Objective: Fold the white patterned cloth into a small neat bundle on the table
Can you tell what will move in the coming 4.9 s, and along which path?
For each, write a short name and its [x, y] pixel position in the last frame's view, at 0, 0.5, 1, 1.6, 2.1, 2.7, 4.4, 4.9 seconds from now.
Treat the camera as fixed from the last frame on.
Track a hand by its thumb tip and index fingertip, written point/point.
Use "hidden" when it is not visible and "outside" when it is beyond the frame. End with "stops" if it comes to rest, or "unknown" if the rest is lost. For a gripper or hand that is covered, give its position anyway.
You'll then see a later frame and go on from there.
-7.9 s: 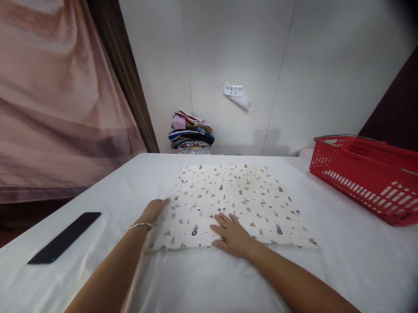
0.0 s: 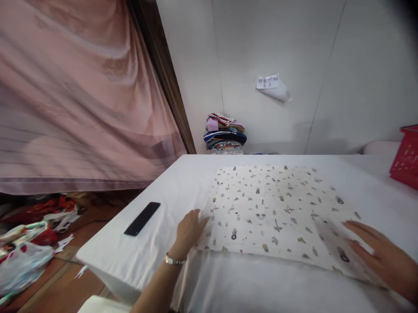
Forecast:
left hand: [207, 217]/[201, 211] [222, 202]/[220, 194] [243, 172]/[237, 167] [240, 172]/[234, 167] [240, 171]/[234, 167] [241, 172]/[233, 167] [207, 230]/[201, 229] [202, 234]/[199, 225]
right hand: [350, 241]/[343, 218] [306, 228]/[298, 211] [254, 172]/[255, 168] [261, 171]/[263, 168] [295, 171]/[299, 170] [258, 171]/[259, 167] unknown

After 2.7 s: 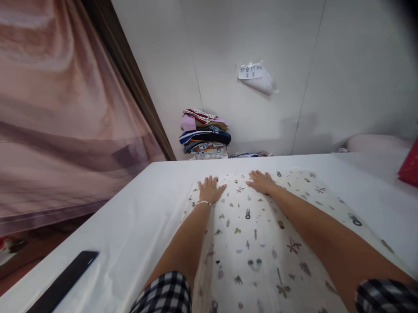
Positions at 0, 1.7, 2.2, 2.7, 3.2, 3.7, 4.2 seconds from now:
white patterned cloth: [268, 233] [268, 233] [268, 233] [278, 232] [274, 232] stops
left hand: [225, 184]/[216, 177] [169, 311]/[160, 303] outside/[158, 294] outside/[187, 310] outside outside outside

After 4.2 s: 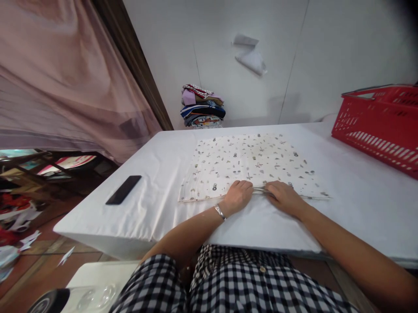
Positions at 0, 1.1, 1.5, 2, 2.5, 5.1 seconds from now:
white patterned cloth: [248, 161] [247, 161] [245, 162] [248, 163] [245, 161] [239, 163]
left hand: [250, 192]/[250, 194] [252, 196]/[251, 199] [251, 196]/[251, 197] [246, 196]/[250, 196] [237, 197]/[238, 197] [200, 138]/[198, 139]
right hand: [268, 193]/[265, 192] [266, 195]/[262, 197] [261, 195]/[259, 198] [256, 195]/[255, 199] [251, 194]/[248, 197] unknown

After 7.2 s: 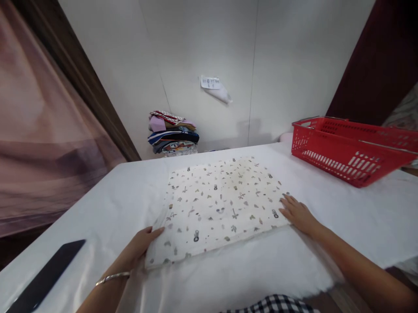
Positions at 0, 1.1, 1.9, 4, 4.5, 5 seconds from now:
white patterned cloth: [221, 198] [228, 197] [220, 197] [258, 194] [257, 190] [250, 193]
right hand: [281, 208]/[279, 200] [176, 270]/[169, 237] [172, 239]/[157, 225] [300, 204]/[298, 204] [294, 207]/[298, 208] [285, 219]/[288, 221]

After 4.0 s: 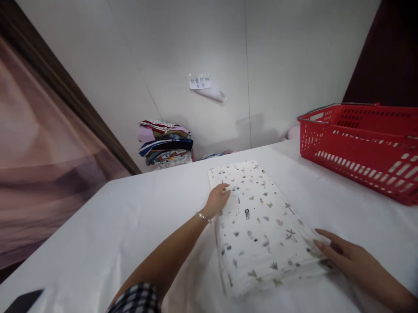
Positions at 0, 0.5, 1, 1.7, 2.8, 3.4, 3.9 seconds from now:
white patterned cloth: [256, 217] [255, 210] [244, 218] [202, 248] [185, 164] [214, 213] [212, 238]
left hand: [229, 191]/[229, 186] [232, 239]/[220, 223] [207, 251]/[201, 218] [139, 262]/[138, 263] [85, 185]/[87, 176] [142, 280]/[155, 271] outside/[131, 301]
right hand: [315, 241]/[313, 233] [307, 240]/[313, 238] [292, 274]/[297, 271] [237, 205]/[235, 202] [227, 128]/[238, 128] [282, 238]/[274, 241] [295, 302]/[277, 292]

